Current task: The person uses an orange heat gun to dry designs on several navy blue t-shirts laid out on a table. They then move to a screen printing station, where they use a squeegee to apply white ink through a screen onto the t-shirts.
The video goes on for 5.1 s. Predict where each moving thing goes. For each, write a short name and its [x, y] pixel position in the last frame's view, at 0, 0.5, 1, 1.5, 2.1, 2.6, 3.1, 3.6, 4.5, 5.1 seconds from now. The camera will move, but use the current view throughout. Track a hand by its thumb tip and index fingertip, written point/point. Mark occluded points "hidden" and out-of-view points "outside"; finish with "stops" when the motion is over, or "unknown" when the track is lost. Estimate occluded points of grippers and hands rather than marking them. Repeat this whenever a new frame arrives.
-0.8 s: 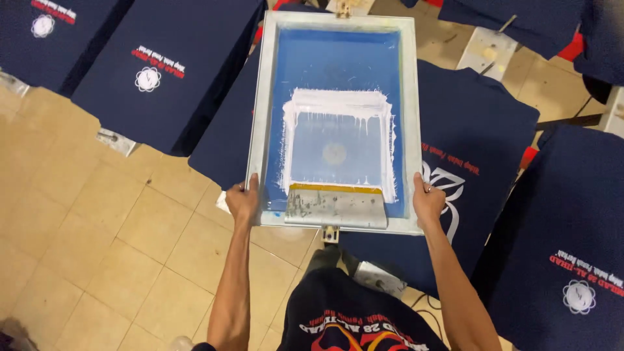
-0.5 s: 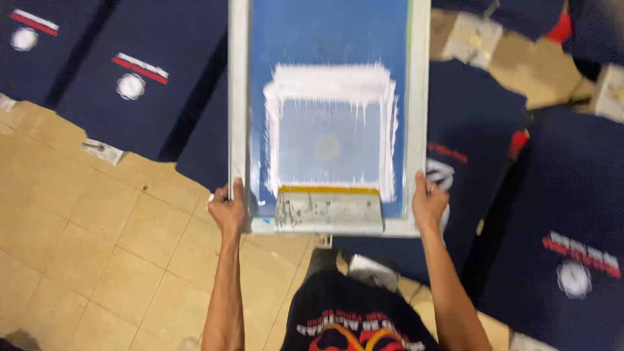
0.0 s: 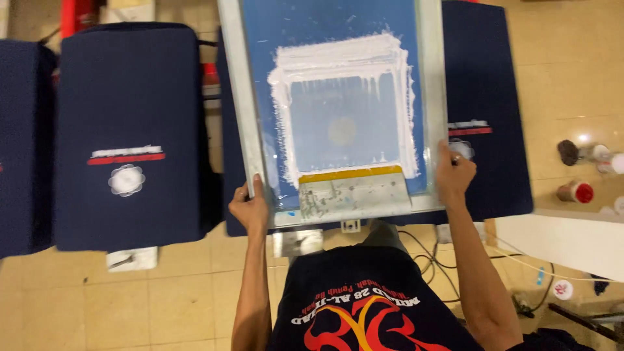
blue mesh printing screen with metal frame: [336, 90] [335, 125] [332, 124] [327, 108] [319, 109] [327, 119] [345, 152] stops
metal squeegee with yellow blade: [354, 193] [351, 197] [342, 201] [337, 196] [329, 196] [336, 206] [340, 216] [337, 194] [347, 195] [350, 208]
left hand: [260, 177]/[255, 180] [258, 182]/[253, 185] [247, 185]/[244, 189] [253, 180]/[247, 186] [245, 181]/[241, 187] [242, 127]/[249, 149] [254, 158]/[238, 154] [300, 204]/[306, 196] [312, 195]/[314, 195] [323, 217]/[323, 211]
right hand: [443, 142]/[440, 163] [439, 150]/[437, 178] [430, 150]/[432, 179] [415, 152]/[414, 172] [406, 151]/[405, 173] [406, 112]/[410, 136] [400, 147]/[415, 141] [376, 199]/[368, 189] [387, 199]/[380, 191] [374, 204]/[372, 200]

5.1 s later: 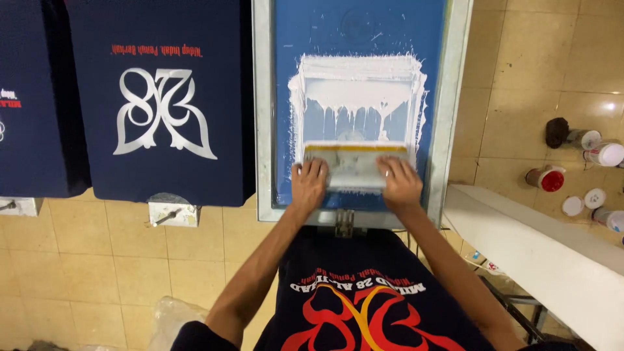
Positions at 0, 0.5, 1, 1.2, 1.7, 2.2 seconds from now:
metal squeegee with yellow blade: [355, 166] [358, 133] [356, 140] [356, 89] [354, 188] [355, 87]
left hand: [327, 170]/[328, 164] [320, 127]/[320, 130] [325, 141]/[327, 138] [324, 82]/[324, 83] [322, 191]/[325, 186] [317, 81]/[321, 80]
right hand: [380, 165]/[379, 161] [398, 142]/[394, 129] [385, 145]/[381, 140] [390, 103]/[385, 89] [381, 189]/[378, 183] [385, 104]/[384, 87]

